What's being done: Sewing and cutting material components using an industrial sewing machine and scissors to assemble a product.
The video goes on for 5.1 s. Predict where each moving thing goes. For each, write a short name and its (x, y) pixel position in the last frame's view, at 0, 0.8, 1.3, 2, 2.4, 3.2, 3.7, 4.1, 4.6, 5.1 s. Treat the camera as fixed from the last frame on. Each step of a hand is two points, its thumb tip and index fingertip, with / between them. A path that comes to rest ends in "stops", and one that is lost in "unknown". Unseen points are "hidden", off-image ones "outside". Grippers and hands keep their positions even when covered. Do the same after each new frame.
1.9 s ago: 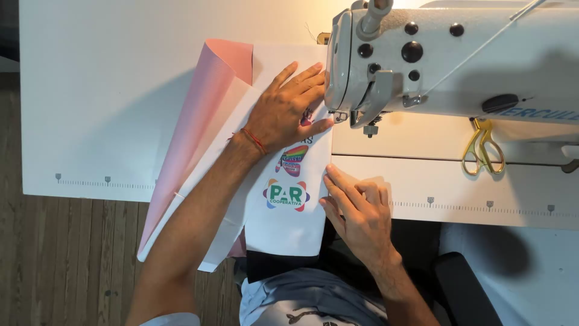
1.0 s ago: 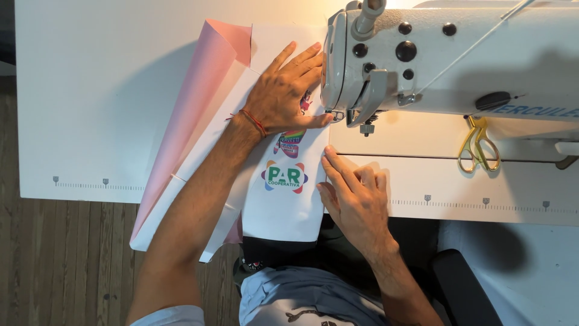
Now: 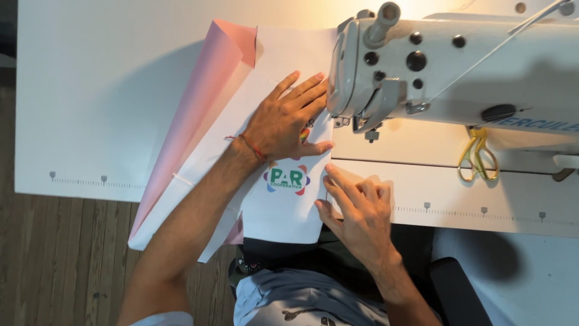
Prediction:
white, pink and black fabric bag with printed logos: (238, 152) (238, 146) (238, 132) (240, 121) (238, 124) (236, 123) (235, 106) (237, 93) (240, 85) (239, 89)
left hand: (330, 147)/(329, 94) (332, 137)/(331, 82) (335, 125)/(331, 66) (332, 145)/(329, 85) (331, 147)/(327, 91) (332, 147)/(328, 86) (332, 133)/(330, 69) (334, 124)/(336, 55) (336, 120)/(341, 50) (333, 137)/(335, 84)
right hand: (319, 203)/(328, 184) (318, 198)/(330, 174) (318, 189)/(330, 160) (319, 199)/(335, 169) (317, 204)/(328, 184) (319, 204)/(328, 180) (319, 191)/(330, 165) (322, 179)/(332, 150) (324, 168)/(335, 140) (329, 186)/(334, 163)

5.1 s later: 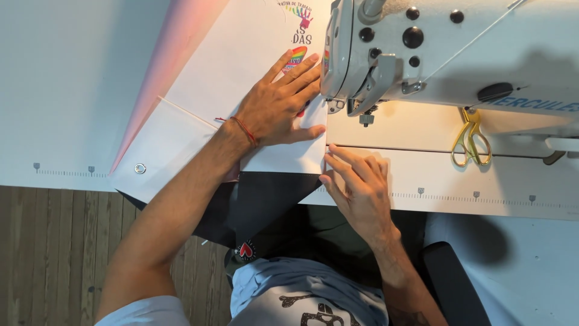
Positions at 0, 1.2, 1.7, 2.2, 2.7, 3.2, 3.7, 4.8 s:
white, pink and black fabric bag with printed logos: (228, 81) (225, 73) (225, 67) (225, 63) (228, 55) (225, 60) (225, 57) (221, 52)
left hand: (325, 130)/(326, 76) (329, 123)/(328, 63) (329, 118)/(330, 56) (328, 121)/(330, 49) (328, 120)/(334, 36) (322, 130)/(321, 72) (319, 137)/(324, 71) (322, 126)/(323, 53)
right hand: (322, 180)/(326, 157) (317, 186)/(323, 158) (315, 183)/(324, 153) (314, 181)/(325, 147) (313, 173)/(327, 137) (316, 172)/(327, 138) (314, 169)/(326, 138) (456, 170)/(468, 158)

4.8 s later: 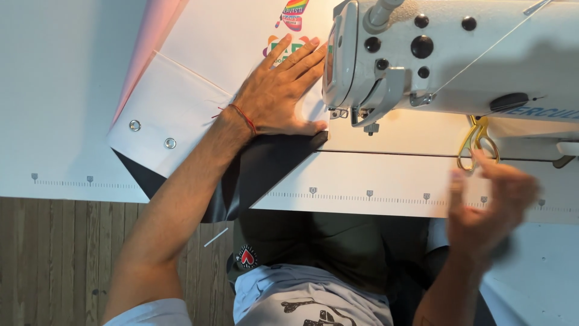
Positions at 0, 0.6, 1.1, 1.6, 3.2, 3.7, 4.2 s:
left hand: (326, 132)/(327, 59) (327, 123)/(329, 51) (327, 115)/(331, 38) (329, 113)/(331, 35) (328, 118)/(335, 39) (329, 119)/(337, 44) (330, 118)/(338, 43)
right hand: (460, 176)/(473, 164) (491, 166)/(559, 157) (488, 178)/(556, 162) (491, 169)/(555, 159) unknown

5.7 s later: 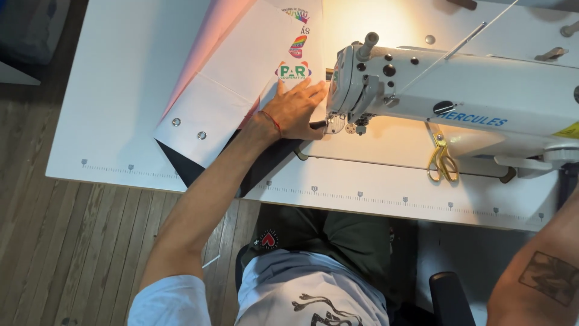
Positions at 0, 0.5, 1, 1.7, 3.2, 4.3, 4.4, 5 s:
white, pink and black fabric bag with printed logos: (244, 83) (247, 78) (206, 79) (177, 103) (154, 101) (160, 126) (164, 127) (169, 127)
gold-handled scissors: (441, 149) (441, 149) (441, 149) (432, 153) (176, 149) (230, 229) (215, 236) (157, 230)
left hand: (325, 140)/(326, 93) (313, 117)/(304, 119) (262, 131)/(256, 126) (235, 144)/(228, 127) (119, 142)/(112, 139) (130, 219)/(126, 217) (130, 220)/(123, 219) (121, 226)/(118, 225)

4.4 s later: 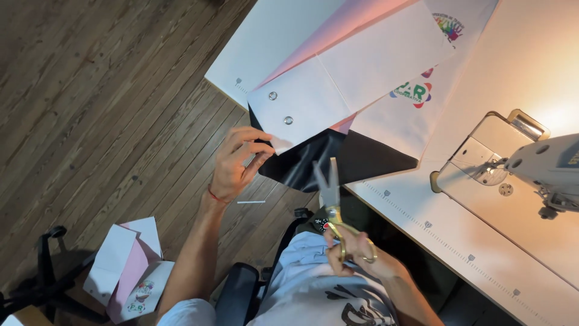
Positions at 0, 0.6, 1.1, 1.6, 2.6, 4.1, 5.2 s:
white, pink and black fabric bag with printed logos: (356, 89) (349, 87) (356, 85) (352, 84) (336, 66) (336, 65) (342, 65)
gold-handled scissors: (335, 216) (286, 177) (409, 223) (409, 196) (421, 189) (483, 96) (497, 49)
left hand: (271, 154)/(269, 151) (259, 154)/(258, 151) (228, 133)/(217, 138) (377, 164)/(390, 149) (348, 155)/(362, 139) (526, 7)/(508, 11) outside/(501, 1)
right hand: (371, 234)/(334, 246) (316, 182)/(295, 206) (440, 258)/(391, 257) (418, 210)/(380, 221) (413, 208)/(389, 218) (489, 113)/(431, 128) (493, 50)/(448, 78)

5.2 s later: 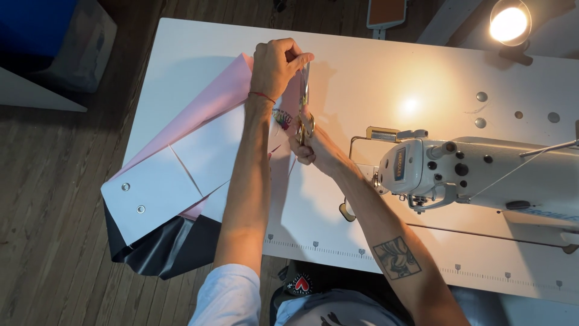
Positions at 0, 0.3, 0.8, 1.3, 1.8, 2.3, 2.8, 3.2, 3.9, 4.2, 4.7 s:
white, pink and black fabric bag with printed logos: (210, 165) (211, 167) (210, 165) (210, 165) (212, 168) (239, 166) (237, 166) (233, 169) stops
gold-handled scissors: (304, 110) (305, 95) (314, 119) (340, 207) (348, 209) (345, 212) (305, 145) (312, 138) (400, 255) (451, 255) (475, 205)
left hand: (312, 55)/(300, 62) (310, 52)/(299, 60) (308, 39)/(302, 48) (282, 91)/(296, 71) (277, 126)/(278, 117) (345, 76)/(343, 74) (327, 71)/(323, 69) (307, 48)/(307, 44) (283, 50)/(266, 60) (318, 172)/(310, 155) (232, 279)/(244, 241)
right hand: (309, 105)/(298, 131) (312, 91)/(299, 116) (328, 118)/(301, 140) (356, 219)/(326, 234) (370, 223)/(338, 237) (365, 223)/(335, 239) (331, 147)/(298, 174) (327, 139)/(308, 162) (398, 273)/(394, 281) (447, 285)/(454, 270) (478, 230)/(503, 225)

